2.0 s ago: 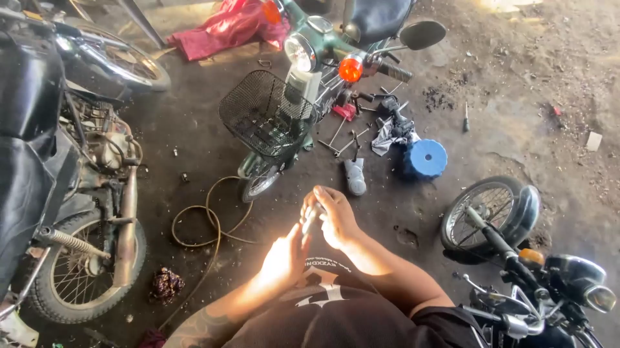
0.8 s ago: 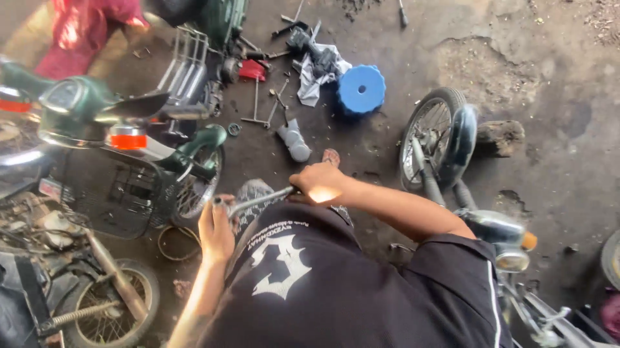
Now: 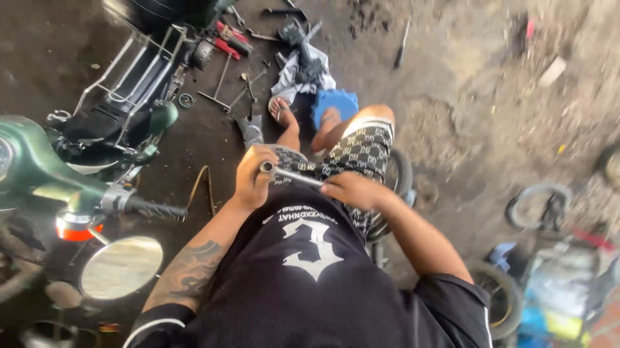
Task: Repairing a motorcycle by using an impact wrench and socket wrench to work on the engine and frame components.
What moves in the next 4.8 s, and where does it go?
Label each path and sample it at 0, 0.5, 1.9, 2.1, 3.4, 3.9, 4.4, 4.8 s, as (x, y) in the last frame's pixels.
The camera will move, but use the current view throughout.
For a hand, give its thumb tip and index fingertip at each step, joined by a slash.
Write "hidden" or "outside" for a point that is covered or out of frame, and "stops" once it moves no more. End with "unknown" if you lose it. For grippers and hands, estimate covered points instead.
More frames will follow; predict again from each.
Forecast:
steel ratchet socket wrench: (295, 177) (266, 49) (238, 9) stops
left hand: (269, 178)/(278, 163) (221, 86)/(222, 83) (235, 32)/(225, 25) (228, 34)/(227, 34) (232, 28)/(228, 24) (228, 32)/(229, 35) (226, 34)/(228, 41) (229, 32)/(227, 29)
right hand: (323, 185)/(333, 201) (283, 50)/(292, 53) (247, 5)/(254, 0) (249, 6)/(248, 2) (246, 7)/(254, 4) (246, 9)/(252, 7) (243, 9)/(253, 4) (247, 13)/(255, 11)

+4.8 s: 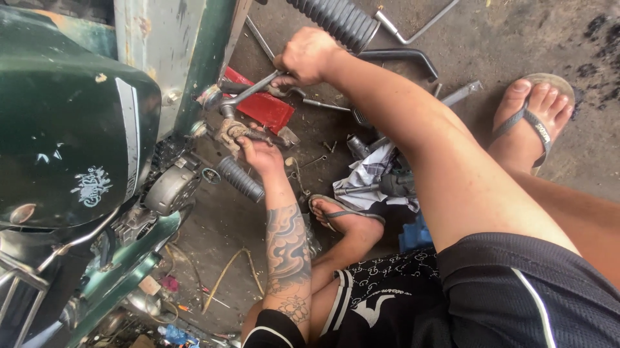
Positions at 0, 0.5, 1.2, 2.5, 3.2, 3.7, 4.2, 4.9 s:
steel ratchet socket wrench: (254, 88) (259, 85) (253, 78) (247, 102) stops
grey cordless impact wrench: (397, 176) (397, 176) (397, 176) (394, 175) (395, 159) (389, 183) (360, 217) (321, 222)
left hand: (240, 137)/(240, 126) (259, 120)/(235, 99) (260, 117)/(245, 92) (256, 127)/(233, 115) (289, 157)/(270, 151) (305, 184)/(302, 179) (271, 140)/(279, 121) (243, 143)/(249, 128)
right hand: (274, 85)/(294, 69) (299, 85)/(309, 78) (297, 60)/(301, 56) (397, 155)/(423, 136) (399, 153)/(388, 159) (386, 178)/(381, 179) (370, 232)/(351, 198) (318, 261)/(311, 242)

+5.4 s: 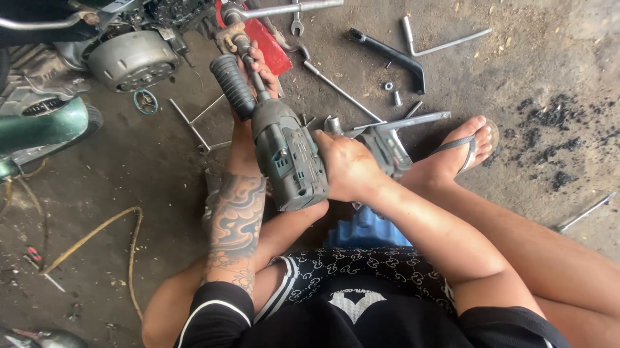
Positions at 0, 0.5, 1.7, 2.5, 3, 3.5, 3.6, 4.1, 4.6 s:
steel ratchet socket wrench: (286, 9) (286, 9) (286, 9) (286, 9) outside stops
grey cordless impact wrench: (310, 157) (305, 156) (316, 150) (313, 145) stops
left hand: (236, 59)/(252, 41) (282, 63)/(261, 39) (282, 58)/(271, 7) (281, 2)/outside outside outside outside outside outside
right hand: (308, 172)/(316, 144) (299, 177)/(312, 149) (318, 163)/(322, 148) (314, 160)/(318, 143) (317, 164)/(319, 144) stops

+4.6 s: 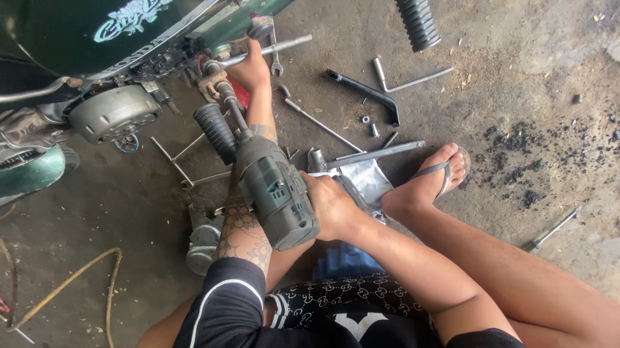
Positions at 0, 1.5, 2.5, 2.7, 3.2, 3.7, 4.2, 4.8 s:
steel ratchet socket wrench: (262, 51) (264, 45) (264, 41) (268, 39) (269, 37) (266, 38) (265, 53) (313, 129)
grey cordless impact wrench: (289, 195) (281, 184) (280, 185) (280, 183) (279, 184) (282, 180) (283, 191) (453, 199)
left hand: (251, 43)/(246, 40) (254, 37)/(252, 37) (254, 33)/(250, 32) (258, 31)/(256, 34) (259, 29)/(260, 33) (255, 25)/(262, 39) (249, 49)/(251, 51) (294, 87)/(296, 87)
right hand: (294, 217)/(295, 193) (294, 212)/(298, 198) (294, 210)/(298, 194) (290, 209)/(295, 195) (287, 213)/(292, 199) (290, 212)/(296, 199) (295, 217)/(294, 192) (449, 198)/(448, 189)

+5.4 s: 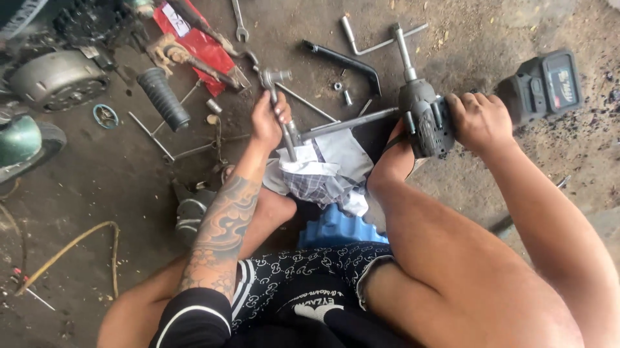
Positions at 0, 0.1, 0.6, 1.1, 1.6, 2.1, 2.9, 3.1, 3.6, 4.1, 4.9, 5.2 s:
steel ratchet socket wrench: (280, 114) (283, 124) (292, 148) (302, 145) (353, 133) (355, 123) (336, 147) (334, 155) (334, 149) (341, 149) stops
grey cordless impact wrench: (470, 108) (466, 104) (478, 84) (514, 206) stops
short chrome socket: outside outside outside outside (287, 27) (308, 57) (297, 140) (293, 146) (295, 148) (288, 145) (300, 148) (305, 148)
left hand: (267, 93)/(275, 96) (270, 104)/(276, 109) (267, 118)/(295, 114) (266, 117)/(300, 98) (302, 45)/(291, 24) (305, 58)/(311, 47) (290, 132)/(300, 139) (289, 136)/(300, 141) (289, 141)/(305, 139) (300, 145)/(299, 142) (307, 162)/(304, 143) (307, 155)/(313, 154)
right hand: (455, 110)/(452, 92) (453, 104)/(448, 84) (465, 83)/(462, 65) (382, 135)/(387, 97) (353, 148)/(359, 153) (358, 145)/(361, 148) (344, 163)/(349, 163) (342, 171)/(350, 169) (342, 169)/(350, 167) (345, 169)/(350, 173) (348, 168)/(355, 171) (350, 170)/(355, 170)

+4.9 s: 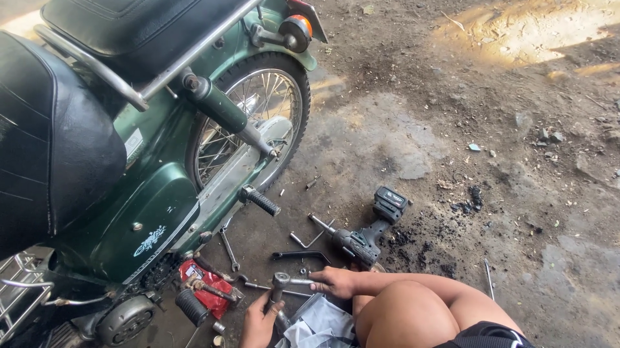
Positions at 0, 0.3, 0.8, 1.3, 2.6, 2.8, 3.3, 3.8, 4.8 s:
steel ratchet socket wrench: (299, 281) (301, 279) (298, 278) (297, 275) (284, 256) (284, 258) (287, 254) (290, 254) (278, 293)
grey cordless impact wrench: (373, 232) (373, 232) (373, 232) (373, 232) (373, 232) (373, 232) (373, 232) (373, 232) (324, 206)
short chrome socket: (273, 298) (276, 294) (275, 291) hidden (239, 286) (233, 282) (234, 283) (234, 295) hidden
left hand: (283, 305)/(275, 292) (279, 298)/(285, 296) (276, 295)/(273, 273) (277, 294)/(253, 277) (247, 291)/(250, 278) (232, 290)/(240, 270) (233, 290)/(242, 275) (248, 317)/(254, 290) (232, 298)/(249, 286)
right hand: (310, 287)/(319, 289) (312, 287)/(317, 287) (309, 289)/(311, 286) (312, 287)/(304, 284) (291, 264)/(298, 276) (291, 265)/(296, 276) (296, 261)/(299, 272) (298, 261)/(301, 273) (316, 237)/(313, 202)

